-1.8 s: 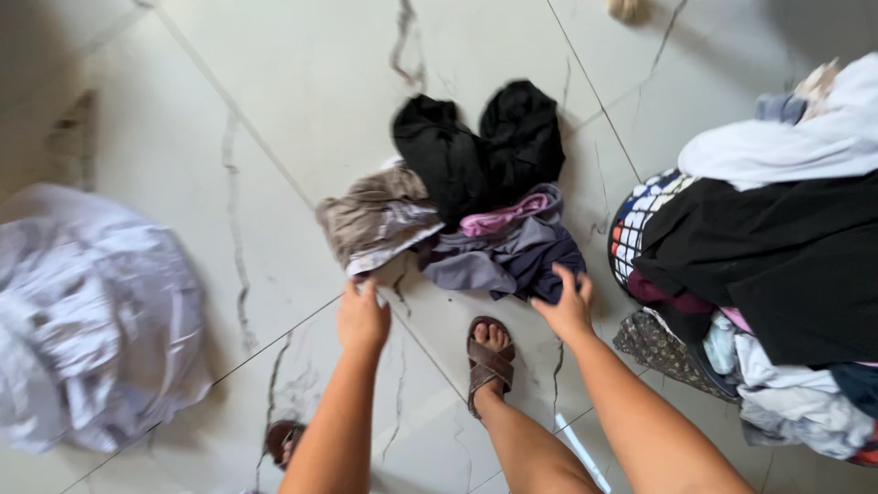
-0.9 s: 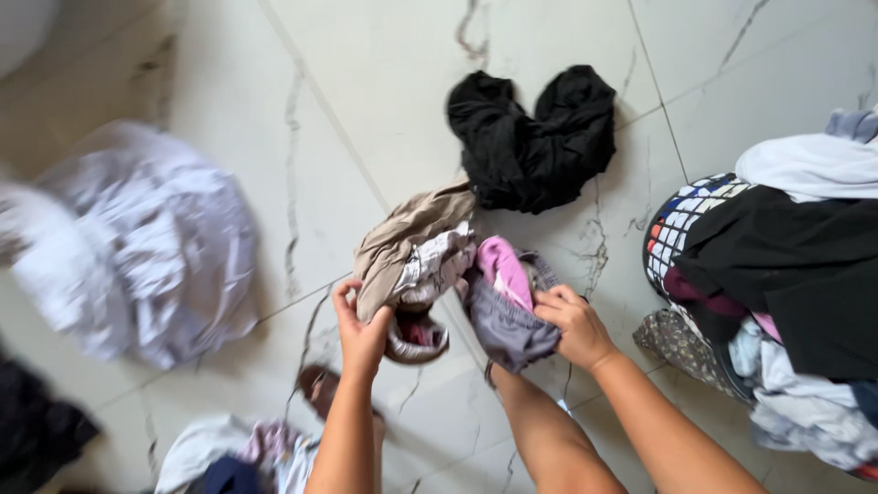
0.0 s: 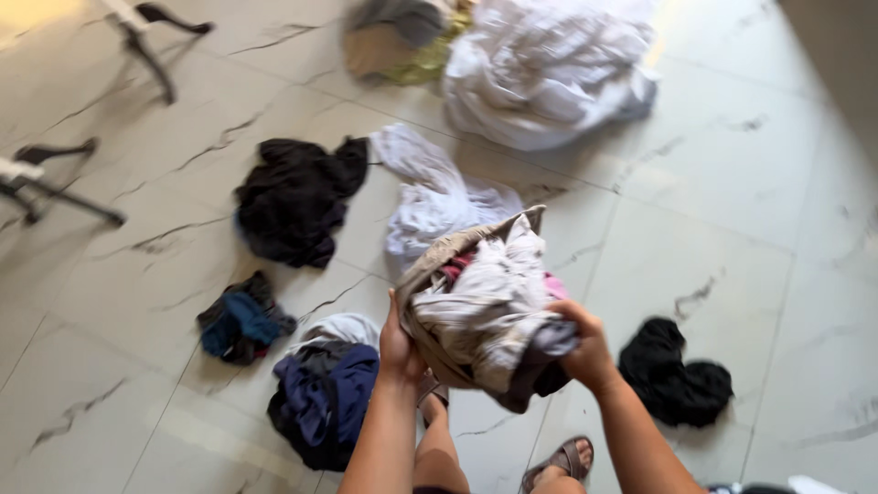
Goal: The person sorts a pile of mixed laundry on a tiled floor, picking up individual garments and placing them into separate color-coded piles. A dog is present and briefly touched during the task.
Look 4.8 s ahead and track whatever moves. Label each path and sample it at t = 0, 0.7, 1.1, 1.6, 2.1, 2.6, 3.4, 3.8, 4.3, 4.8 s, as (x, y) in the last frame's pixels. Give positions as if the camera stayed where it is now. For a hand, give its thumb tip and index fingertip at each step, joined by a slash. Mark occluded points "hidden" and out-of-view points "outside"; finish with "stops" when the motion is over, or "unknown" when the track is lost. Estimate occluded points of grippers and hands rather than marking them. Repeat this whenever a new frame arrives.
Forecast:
beige garment: (428, 274) (337, 366) (320, 334) (320, 301) (308, 387) (325, 346) (351, 198) stops
maroon underwear: (456, 265) (514, 136) (474, 152) (447, 185) (451, 182) (428, 209) (365, 283) (257, 368) (280, 353) (303, 341)
white patterned garment: (487, 302) (535, 198) (493, 208) (471, 224) (475, 219) (454, 235) (419, 264) (431, 220) (406, 261) (374, 336)
pink underwear: (553, 285) hidden hidden hidden hidden hidden (408, 205) (425, 190) (376, 224) (354, 236)
gray-lavender shorts: (528, 377) (536, 273) (503, 277) (489, 289) (492, 278) (466, 297) (443, 294) (442, 261) (406, 301) (388, 291)
navy garment: (553, 339) hidden hidden hidden hidden hidden hidden (442, 262) (401, 293) (394, 290)
left hand: (392, 289)/(430, 276) (298, 358)/(285, 323) (245, 350)/(225, 316) (244, 350)/(212, 303) (157, 405)/(192, 376) (237, 300)/(225, 297) (262, 300)/(264, 292) (177, 343)/(171, 343) (306, 314)/(291, 288) (294, 364)/(300, 359)
right hand: (548, 331)/(547, 313) (592, 218)/(569, 197) (534, 207)/(520, 192) (511, 219)/(508, 207) (504, 215)/(503, 202) (459, 237)/(459, 225) (411, 248)/(405, 227) (431, 231)/(421, 212) (384, 262)/(379, 244) (386, 265)/(361, 249)

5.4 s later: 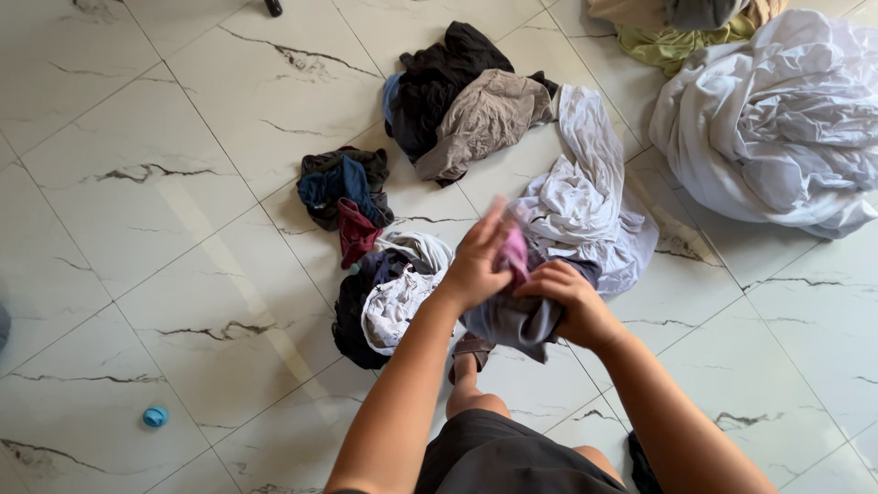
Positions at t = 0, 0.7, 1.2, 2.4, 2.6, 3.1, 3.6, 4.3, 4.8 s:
pink underwear: (513, 254) (438, 246) (342, 243) (355, 211) stops
gray-lavender shorts: (510, 318) (518, 302) (533, 196) (449, 209) (449, 259) (399, 279) stops
navy garment: (576, 274) (549, 238) (574, 230) (512, 162) (501, 160) (490, 98) (461, 59) stops
left hand: (516, 270)/(525, 226) (379, 228)/(382, 222) (332, 213)/(319, 208) (413, 233)/(407, 240) (408, 293)/(401, 302) (379, 318)/(369, 325) (413, 280)/(408, 278) (599, 297)/(600, 288) (657, 418)/(655, 411)
right hand: (537, 319)/(521, 291) (569, 299)/(552, 265) (579, 183)/(562, 163) (516, 111)/(493, 109) (517, 104)/(489, 106) (508, 52)/(488, 35) (504, 126)/(492, 115) (639, 345)/(634, 335) (649, 478)/(645, 469)

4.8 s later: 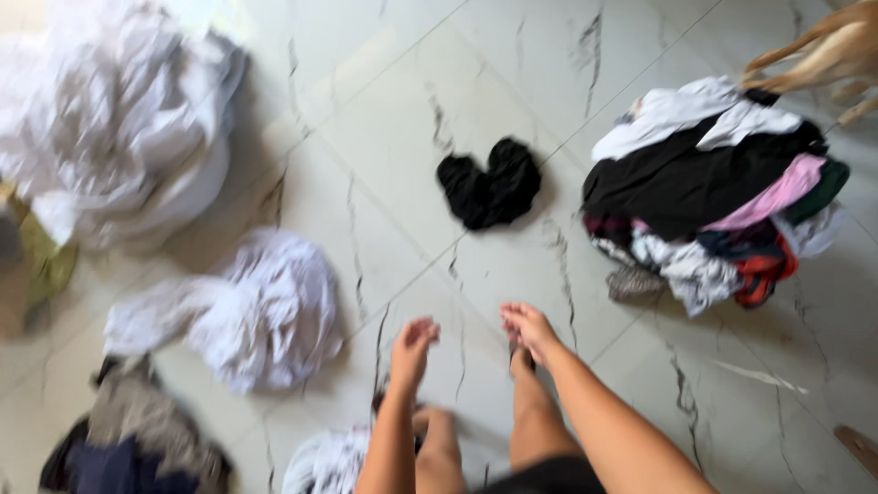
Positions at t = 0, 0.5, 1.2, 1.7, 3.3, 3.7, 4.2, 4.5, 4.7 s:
small black garment: (490, 188) (490, 188) (434, 199) (286, 422) hidden hidden hidden hidden hidden
white shirt: (679, 117) (679, 117) (679, 117) (679, 117) (679, 117) (679, 117) (679, 117) (598, 200) (562, 246)
left hand: (431, 330)/(430, 321) (482, 281)/(487, 278) (425, 278)/(441, 271) (307, 417)/(302, 405) (534, 287)/(534, 272) (549, 292)/(549, 281) (558, 296)/(558, 286) (558, 269)/(555, 259) (567, 265)/(559, 256)
right hand: (505, 313)/(499, 309) (512, 218)/(513, 211) (462, 273)/(460, 254) (365, 379)/(351, 368) (603, 286)/(600, 278) (608, 291)/(610, 283) (638, 231)/(644, 198) (632, 242)/(638, 232) (584, 315)/(581, 307)

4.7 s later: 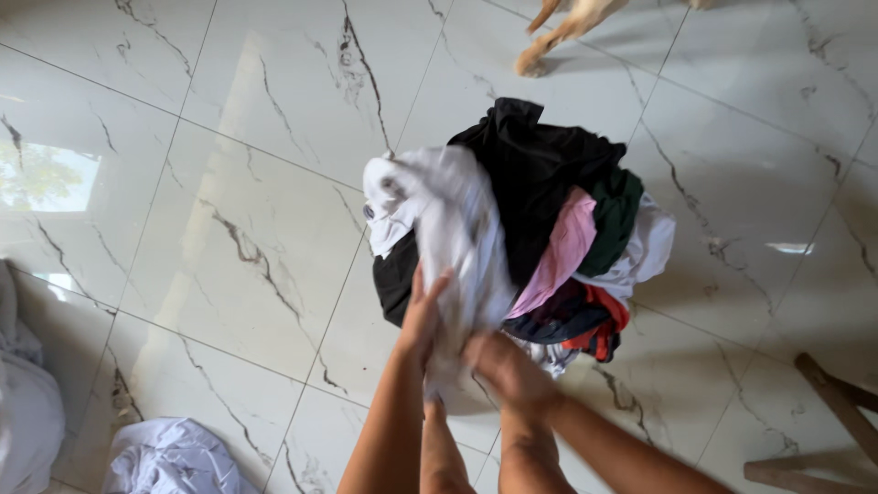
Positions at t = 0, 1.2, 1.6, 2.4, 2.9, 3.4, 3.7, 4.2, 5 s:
white shirt: (446, 247) (354, 370) (369, 401) outside stops
large black garment: (535, 172) (537, 150) (557, 125) (389, 421) outside outside outside outside outside
light pink shirt: (560, 250) (560, 250) (560, 250) (560, 250) (560, 250) (560, 250) (560, 250) (560, 250) (669, 444)
left hand: (445, 287)/(438, 271) (339, 408)/(325, 393) (269, 479)/(261, 460) (455, 362)/(377, 350) outside outside outside outside (582, 451)/(561, 421)
right hand: (482, 358)/(472, 349) (593, 107)/(603, 104) (646, 89)/(646, 95) (544, 314)/(537, 328) outside outside outside outside (614, 307)/(622, 315)

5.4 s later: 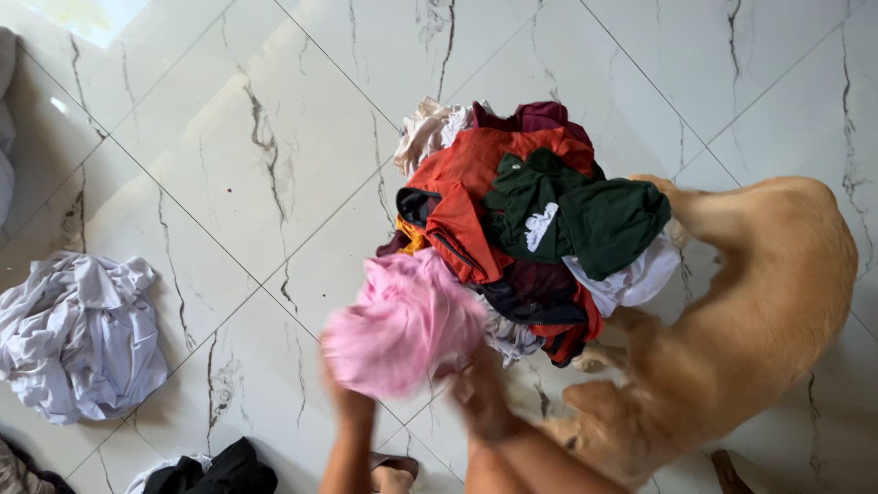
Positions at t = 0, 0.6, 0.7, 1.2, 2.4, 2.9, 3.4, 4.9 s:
light pink shirt: (405, 327) (326, 362) (299, 367) (314, 414) outside outside outside outside
dark green garment: (583, 213) (521, 202) (523, 201) (644, 348) outside outside outside outside
left hand: (354, 346)/(341, 325) (286, 381)/(294, 371) (279, 388)/(283, 376) (339, 461)/(323, 437) outside outside outside outside
right hand: (438, 397)/(433, 367) (540, 236)/(542, 206) (548, 227)/(551, 212) (762, 192)/(704, 177) outside outside outside outside

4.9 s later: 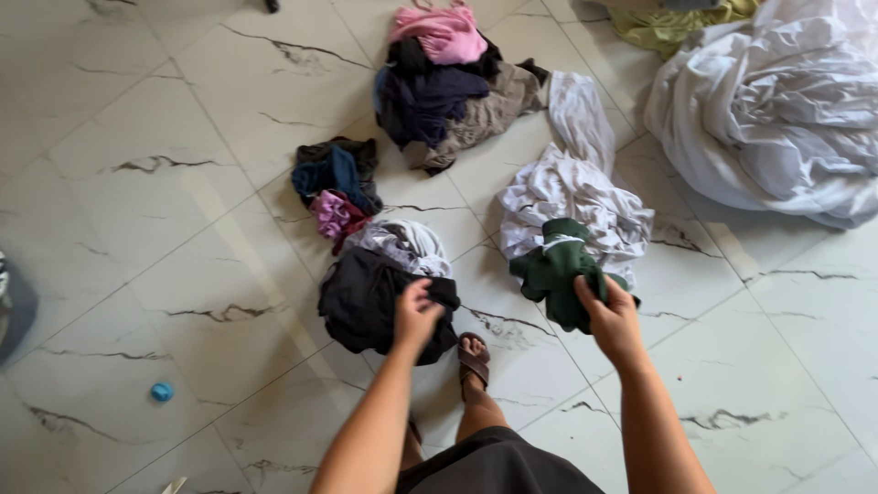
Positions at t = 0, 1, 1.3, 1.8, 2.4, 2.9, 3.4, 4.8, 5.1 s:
dark green garment: (565, 274) (425, 322) (454, 238) (430, 29) (561, 106) hidden hidden hidden hidden
left hand: (442, 306)/(427, 278) (405, 274)/(413, 247) (430, 175)/(427, 159) (407, 97)/(399, 65) (580, 329)/(594, 309) outside outside outside outside
right hand: (580, 282)/(576, 289) (458, 330)/(459, 317) (488, 229)/(497, 212) (488, 188)/(499, 166) (584, 374)/(589, 360) outside outside outside outside

